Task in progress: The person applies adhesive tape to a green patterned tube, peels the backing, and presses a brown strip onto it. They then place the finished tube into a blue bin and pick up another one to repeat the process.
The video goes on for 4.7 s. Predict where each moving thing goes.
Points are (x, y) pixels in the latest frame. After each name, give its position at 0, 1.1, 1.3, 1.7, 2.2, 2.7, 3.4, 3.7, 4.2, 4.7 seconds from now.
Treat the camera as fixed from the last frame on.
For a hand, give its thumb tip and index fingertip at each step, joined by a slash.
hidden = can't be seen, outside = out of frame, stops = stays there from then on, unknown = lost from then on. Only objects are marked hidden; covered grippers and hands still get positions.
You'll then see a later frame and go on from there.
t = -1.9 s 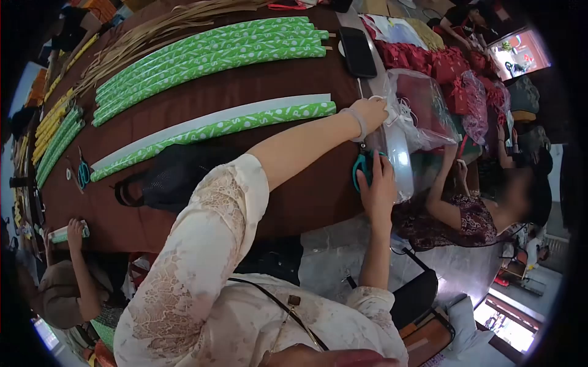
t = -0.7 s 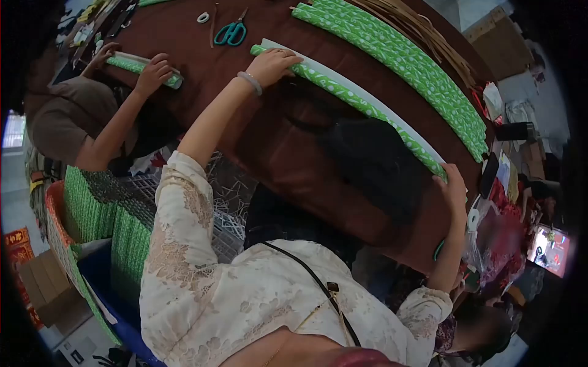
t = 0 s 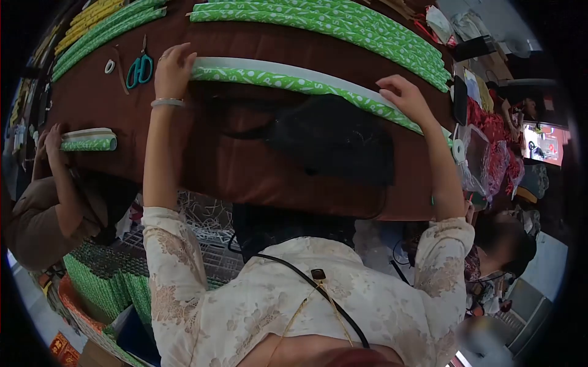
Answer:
green patterned paper tube: (322, 85) (317, 92) (317, 94) (316, 94) (313, 94) (310, 91) (286, 84) stops
left hand: (195, 54)/(190, 45) (192, 58)/(190, 62) (190, 58)/(189, 62) (190, 59)/(189, 61) (189, 59)/(188, 62) (189, 59)/(191, 57) (184, 62)/(184, 51) (188, 62)/(186, 51) stops
right hand: (384, 93)/(383, 86) (370, 96)/(371, 93) (371, 95)/(372, 93) (371, 97)/(373, 94) (371, 96)/(373, 94) (381, 55)/(378, 51) (188, 59)/(194, 55) (188, 59)/(198, 55) stops

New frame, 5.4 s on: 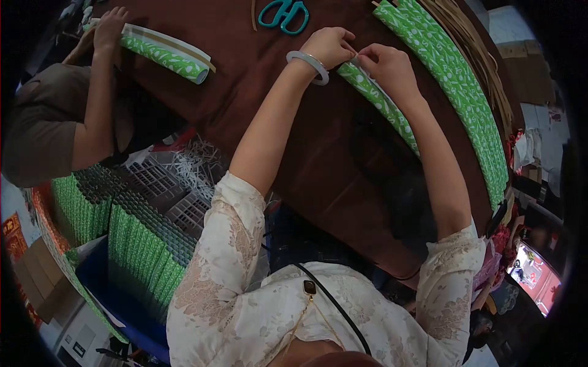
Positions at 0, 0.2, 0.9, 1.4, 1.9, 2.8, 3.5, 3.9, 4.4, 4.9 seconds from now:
green patterned paper tube: (404, 130) (404, 131) (404, 133) (398, 126) (400, 129) (436, 158) (440, 167) (439, 175) stops
white tape backing strip: hidden hidden hidden hidden (363, 61) (471, 270) (460, 204) (479, 263) (489, 272) hidden
left hand: (351, 54)/(350, 37) (352, 54)/(351, 37) (353, 55)/(351, 38) (354, 54)/(352, 37) (355, 54)/(353, 38) (361, 35)/(362, 17) (397, 122)/(410, 112) (396, 119)/(410, 111) stops
right hand: (361, 56)/(365, 54) (361, 56)/(366, 54) (362, 58)/(367, 60) (364, 59)/(368, 58) (372, 61)/(376, 61) (488, 293)/(489, 287) (456, 210)/(461, 207) (492, 271)/(494, 268) (499, 285)/(497, 283) (484, 251)/(487, 247)

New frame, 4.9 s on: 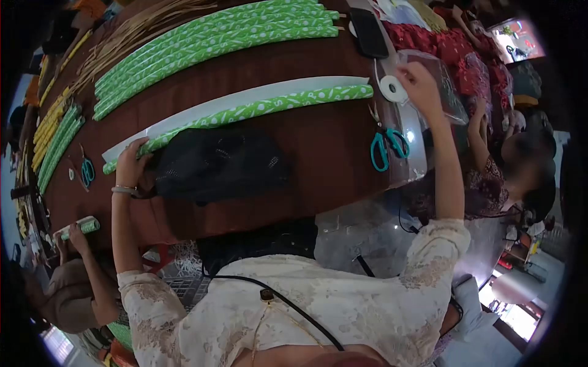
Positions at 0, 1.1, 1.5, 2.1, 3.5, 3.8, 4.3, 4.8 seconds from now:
green patterned paper tube: (234, 110) (159, 123) (159, 123) (194, 127) (177, 134) stops
brown strip: hidden hidden (141, 29) (201, 17) (137, 152) (185, 120) (157, 166) (169, 132)
left hand: (146, 156)/(145, 139) (124, 163)/(126, 154) (120, 163)/(121, 154) (145, 161)/(139, 150) (104, 219)/(111, 210) (102, 226)/(110, 220) (97, 212)/(101, 207) (97, 170)/(97, 167)
right hand: (398, 78)/(398, 70) (211, 2)/outside outside unknown

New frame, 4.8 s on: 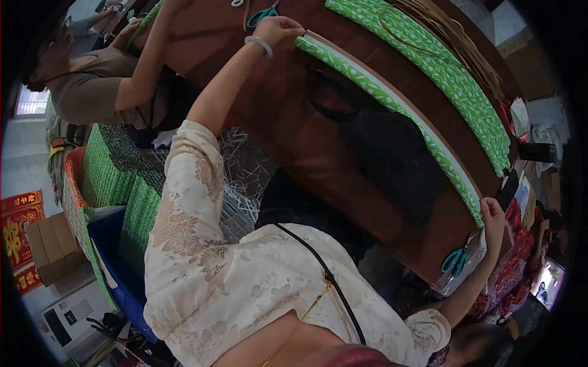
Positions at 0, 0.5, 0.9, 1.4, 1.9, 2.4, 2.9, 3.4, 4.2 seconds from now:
brown strip: (413, 109) (413, 106) (413, 105) (411, 105) (410, 107) (411, 109) (413, 111) (417, 108) (404, 101)
left hand: (303, 31)/(300, 29) (302, 32)/(301, 31) (303, 30)/(301, 25) (303, 33)/(297, 26) (305, 36)/(297, 29) (305, 39)/(296, 30) (305, 38)/(297, 30) (301, 36)/(297, 31) (281, 44)/(279, 53)
right hand: (483, 202)/(481, 204) (480, 200)/(478, 202) (484, 202)/(482, 202) (483, 198)/(481, 199) (482, 198)/(481, 199) (482, 198)/(480, 200) (483, 199)/(481, 200) (494, 201)/(491, 198) (504, 190)/(503, 198)

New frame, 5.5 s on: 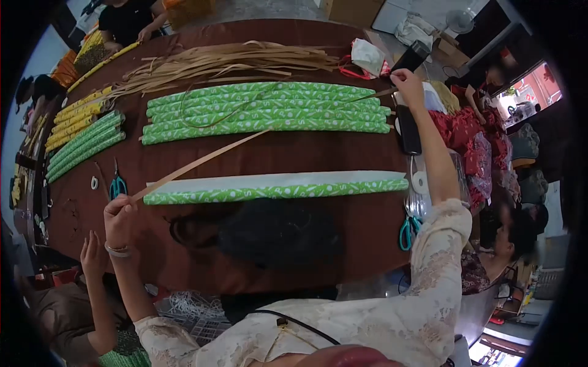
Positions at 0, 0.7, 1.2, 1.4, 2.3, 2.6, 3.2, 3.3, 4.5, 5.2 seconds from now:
brown strip: (266, 130) (285, 116) (292, 131) (233, 160) (142, 274) (217, 206) (303, 191) (311, 190) (309, 186) (297, 187)
white tissue: (367, 55) (370, 38) (336, 0) (211, 20) (46, 236) (46, 236) hidden hidden hidden hidden
left hand: (131, 210)/(130, 203) (178, 164)/(176, 157) (168, 207)/(165, 200) (163, 265)/(160, 259) (124, 327)/(117, 320) (95, 233)/(93, 222) (134, 195)/(133, 188) (132, 195)/(131, 188) (139, 189)/(134, 182) (143, 189)/(137, 182)
right hand: (392, 76)/(392, 76) (379, 32)/(383, 33) outside (177, 12)/(178, 10) (247, 20)/(234, 27) (432, 137)/(420, 134) (440, 191)/(436, 186) (441, 191)/(438, 187) (433, 187)/(434, 183) (433, 186)/(434, 183)

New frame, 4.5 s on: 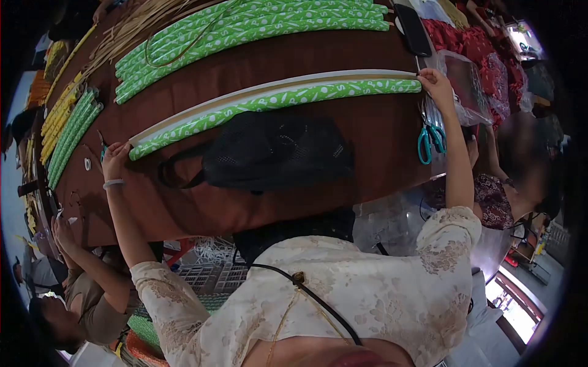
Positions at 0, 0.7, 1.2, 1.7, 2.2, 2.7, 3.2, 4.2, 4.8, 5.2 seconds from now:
brown strip: (270, 86) (260, 91) (252, 89) (264, 90) (265, 88) (263, 90) (264, 89) (244, 90) (245, 89) (258, 89)
left hand: (124, 145)/(120, 143) (128, 144)/(123, 141) (128, 145)/(123, 143) (127, 145)/(123, 142) (126, 145)/(123, 142) (127, 144)/(123, 141) (128, 143)/(126, 140) (130, 143)/(124, 144) (135, 140)/(128, 135) (134, 136)/(128, 134)

